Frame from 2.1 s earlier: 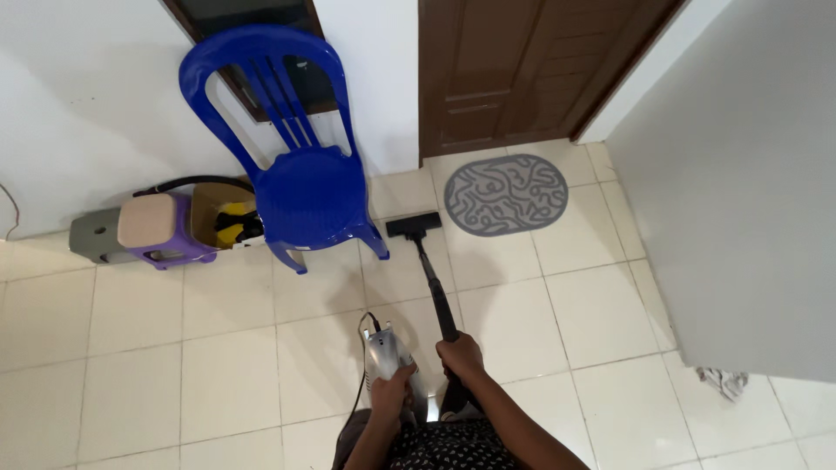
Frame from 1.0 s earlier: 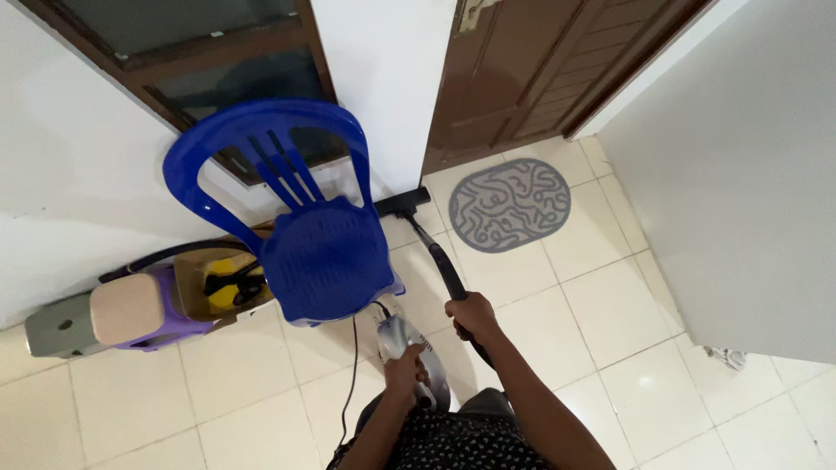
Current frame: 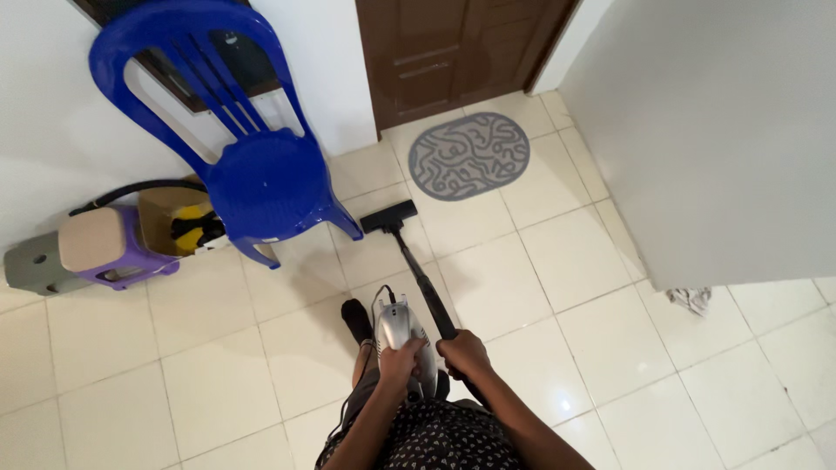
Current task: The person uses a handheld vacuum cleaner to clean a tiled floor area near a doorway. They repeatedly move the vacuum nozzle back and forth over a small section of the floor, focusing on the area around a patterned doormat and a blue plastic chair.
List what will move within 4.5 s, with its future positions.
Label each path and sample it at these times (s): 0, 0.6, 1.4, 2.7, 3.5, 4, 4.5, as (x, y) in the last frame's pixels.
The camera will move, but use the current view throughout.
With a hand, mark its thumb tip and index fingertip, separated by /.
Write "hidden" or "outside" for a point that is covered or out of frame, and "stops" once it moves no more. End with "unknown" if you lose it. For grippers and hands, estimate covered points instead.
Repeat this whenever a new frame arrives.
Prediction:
silver handheld vacuum cleaner with black hose and nozzle: (398, 329) (394, 309) (352, 239) (394, 326) (341, 250) (334, 248) (370, 278)
left hand: (421, 339)/(419, 352) (412, 316)/(408, 328) (366, 245)/(359, 257) (415, 335)/(411, 349) (358, 256)/(353, 269) (349, 254)/(344, 267) (388, 286)/(382, 300)
right hand: (443, 348)/(443, 352) (437, 312)/(438, 319) (410, 235)/(413, 241) (431, 320)/(435, 325) (381, 244)/(383, 247) (390, 229)/(393, 233) (418, 277)/(422, 281)

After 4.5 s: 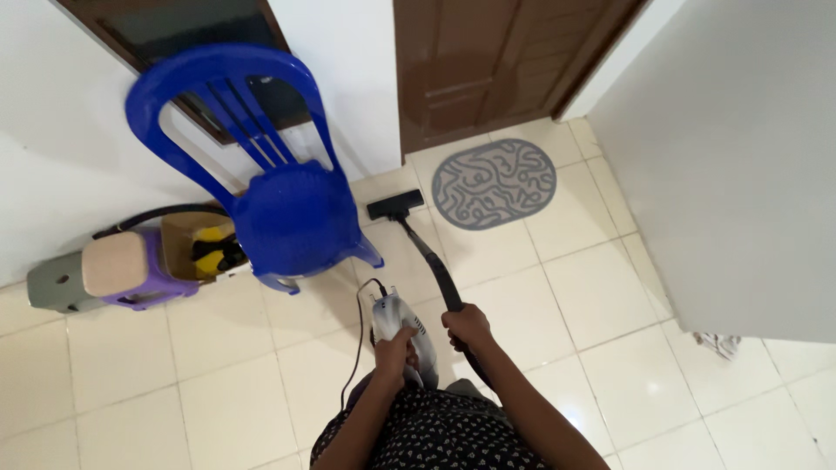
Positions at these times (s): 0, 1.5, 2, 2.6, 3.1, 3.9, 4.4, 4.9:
silver handheld vacuum cleaner with black hose and nozzle: (396, 321) (388, 278) (381, 271) (427, 344) (437, 353) (375, 277) (383, 288) (421, 347)
left hand: (415, 330)/(408, 345) (403, 288)/(395, 300) (396, 278)/(390, 291) (446, 354)/(440, 370) (457, 367)/(448, 380) (389, 285)/(383, 296) (398, 295)/(392, 309) (435, 358)/(441, 364)
right hand: (446, 321)/(450, 326) (432, 280)/(434, 283) (427, 268)/(430, 273) (470, 356)/(474, 361) (483, 371)/(485, 374) (431, 280)/(435, 285) (437, 292)/(440, 297) (467, 365)/(470, 370)

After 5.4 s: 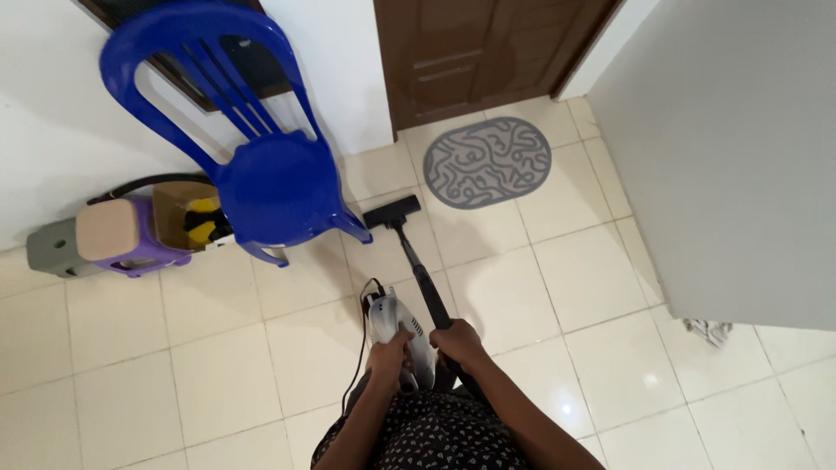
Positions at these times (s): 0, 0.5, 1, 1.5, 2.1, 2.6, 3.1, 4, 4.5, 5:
silver handheld vacuum cleaner with black hose and nozzle: (391, 322) (355, 280) (335, 258) (370, 237) (481, 212) (534, 170) (532, 124) (529, 144) (530, 205) (525, 195)
left hand: (411, 334)/(404, 348) (371, 291)/(369, 304) (354, 266)/(350, 278) (395, 246)/(389, 260) (496, 228)/(493, 239) (547, 191)/(536, 200) (541, 148)/(526, 155) (546, 159)/(534, 167) (543, 224)/(531, 233) (536, 214)/(524, 223)
right hand: (433, 339)/(436, 345) (388, 283)/(391, 287) (368, 243)/(371, 247) (407, 218)/(414, 223) (537, 216)/(544, 227) (595, 176)/(596, 185) (585, 136)/(583, 143) (581, 166)/(582, 174) (575, 214)/(576, 222) (578, 203)/(578, 211)

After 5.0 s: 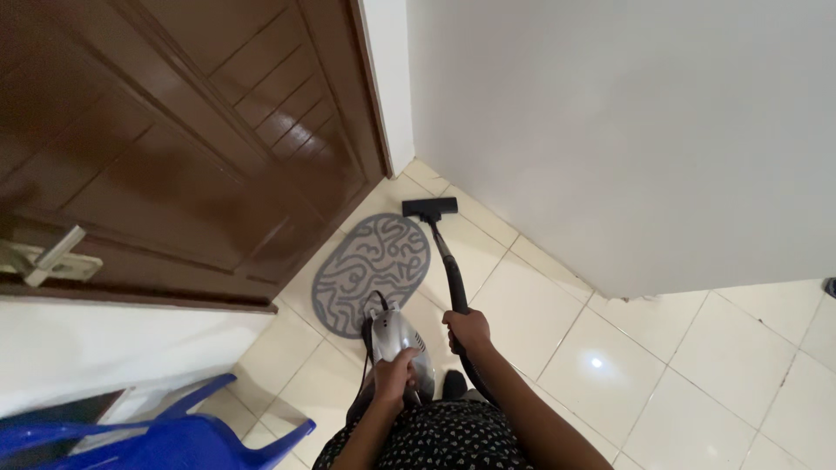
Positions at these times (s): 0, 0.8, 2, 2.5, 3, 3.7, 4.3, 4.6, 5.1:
silver handheld vacuum cleaner with black hose and nozzle: (395, 338) (350, 278) (331, 436) outside outside (301, 439) (285, 440) (274, 466) (312, 466)
left hand: (416, 349)/(410, 364) (366, 286)/(362, 299) (359, 428)/(358, 448) outside outside (320, 417)/(332, 426) (304, 418)/(315, 425) (294, 440)/(305, 447) (326, 441)/(336, 450)
right hand: (445, 318)/(450, 324) (401, 246)/(404, 252) (373, 403)/(380, 406) outside (267, 468)/outside (323, 406)/(333, 402) (273, 396)/(284, 394) (256, 407)/(268, 407) (319, 411)/(328, 410)

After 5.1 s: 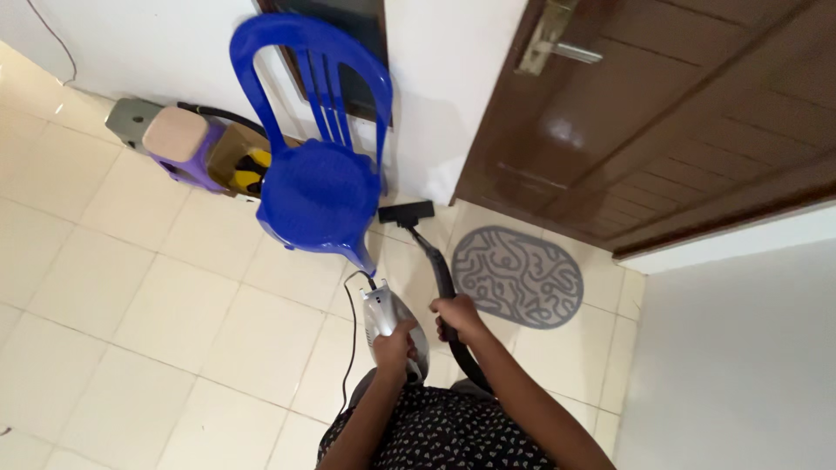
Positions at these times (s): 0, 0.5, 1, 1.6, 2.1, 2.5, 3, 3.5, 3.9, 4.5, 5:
silver handheld vacuum cleaner with black hose and nozzle: (388, 319) (434, 388) (425, 392) (364, 340) (352, 344) (356, 382) (344, 403) (324, 350) (306, 333) (322, 368) (337, 409)
left hand: (413, 322)/(409, 334) (458, 393)/(453, 409) (447, 399)/(447, 410) (385, 348)/(377, 363) (372, 358)/(365, 372) (374, 396)/(368, 413) (363, 417)/(355, 433) (342, 364)/(328, 379) (321, 346)/(306, 356) (339, 383)/(327, 395) (361, 423)/(342, 446)
right hand: (432, 305)/(435, 311) (462, 387)/(463, 395) (450, 378)/(452, 385) (409, 304)/(412, 308) (403, 325)/(405, 330) (395, 393)/(396, 398) (388, 421)/(390, 424) (367, 357)/(367, 361) (371, 332)/(373, 335) (358, 396)/(358, 401) (356, 429)/(352, 441)

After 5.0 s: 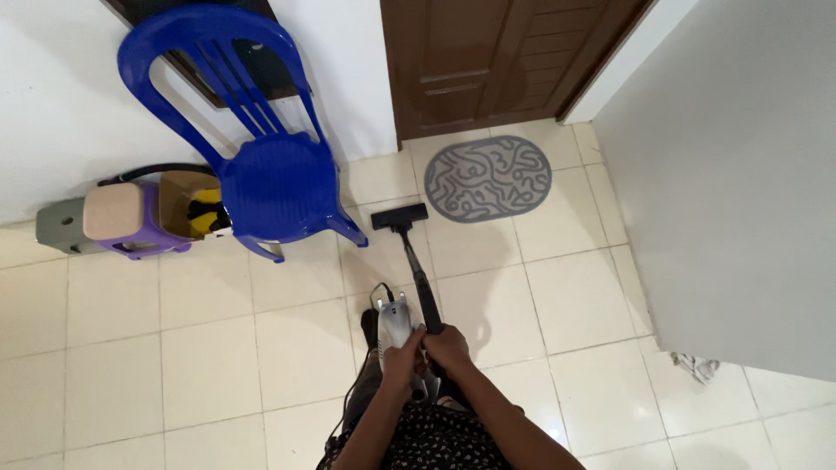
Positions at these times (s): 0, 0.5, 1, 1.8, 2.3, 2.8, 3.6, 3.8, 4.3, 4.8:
silver handheld vacuum cleaner with black hose and nozzle: (397, 329) (366, 291) (345, 262) (459, 229) (538, 204) (528, 156) (533, 158) (547, 180) (558, 234) (555, 221)
left hand: (423, 328)/(418, 353) (388, 290)/(391, 310) (366, 257)/(376, 271) (475, 226)/(476, 247) (553, 212)/(543, 231) (543, 169)/(531, 184) (549, 171)/(540, 183) (566, 194)/(554, 206) (575, 247)/(563, 258) (567, 237)/(554, 247)
right hand: (422, 334)/(424, 346) (393, 300)/(395, 308) (383, 252)/(387, 257) (506, 228)/(510, 233) (584, 218)/(585, 224) (571, 177)/(573, 182) (582, 181)/(583, 187) (601, 204)/(603, 210) (610, 271)/(612, 277) (617, 257)/(620, 262)

